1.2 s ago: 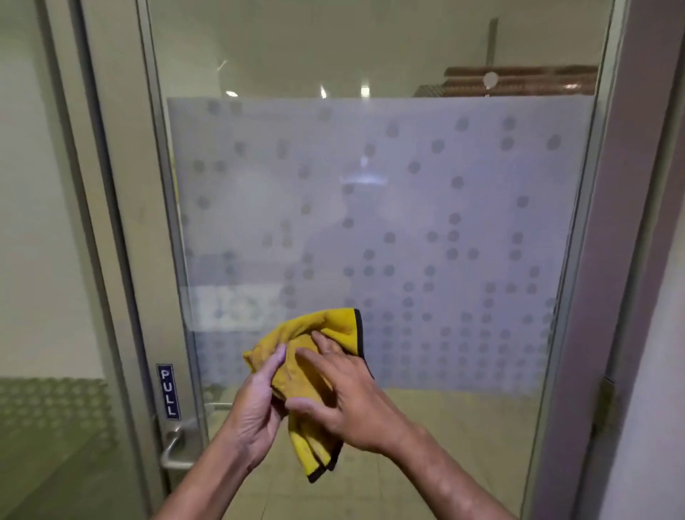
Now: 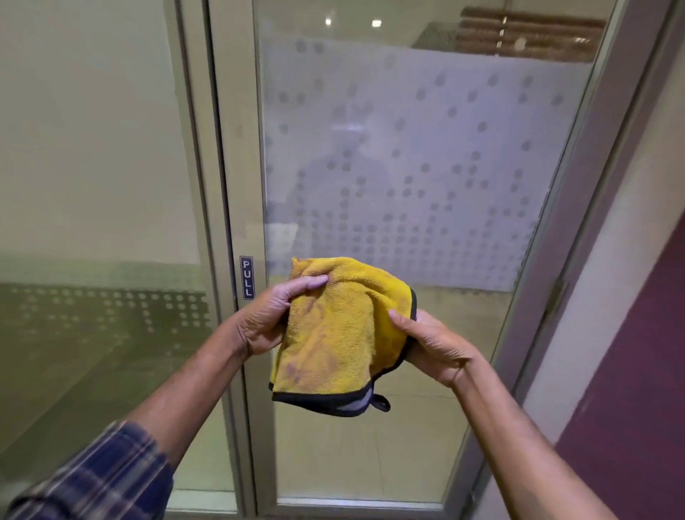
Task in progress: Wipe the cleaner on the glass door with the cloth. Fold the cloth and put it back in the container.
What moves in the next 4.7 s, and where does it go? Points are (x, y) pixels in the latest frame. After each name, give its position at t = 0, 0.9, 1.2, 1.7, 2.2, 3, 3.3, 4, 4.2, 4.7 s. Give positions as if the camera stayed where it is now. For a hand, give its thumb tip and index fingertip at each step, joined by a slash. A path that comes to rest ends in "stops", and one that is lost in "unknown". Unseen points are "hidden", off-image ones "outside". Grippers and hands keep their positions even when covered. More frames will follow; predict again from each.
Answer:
yellow cloth with black trim: (338, 332) outside outside hidden hidden hidden hidden hidden hidden hidden
left hand: (328, 283)/(344, 285) outside outside unknown
right hand: (381, 313)/(363, 304) (394, 476)/(393, 428) outside unknown

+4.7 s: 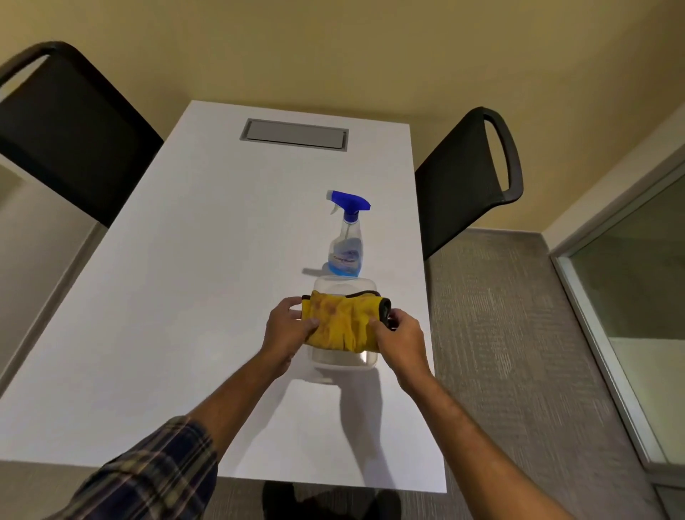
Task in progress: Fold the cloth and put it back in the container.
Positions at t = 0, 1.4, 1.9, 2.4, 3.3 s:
yellow cloth with black trim: (345, 322) (347, 339) stops
clear spray bottle with blue trigger: (347, 238) (347, 238) (347, 238) (347, 237) (352, 271)
left hand: (318, 319)/(302, 299) (332, 318)/(326, 300) (341, 265)/(329, 240) (342, 253)/(335, 230) (347, 284)/(343, 259)
right hand: (375, 321)/(376, 326) (360, 324)/(375, 305) (347, 254)/(365, 235) (342, 241)/(350, 228) (351, 276)/(357, 254)

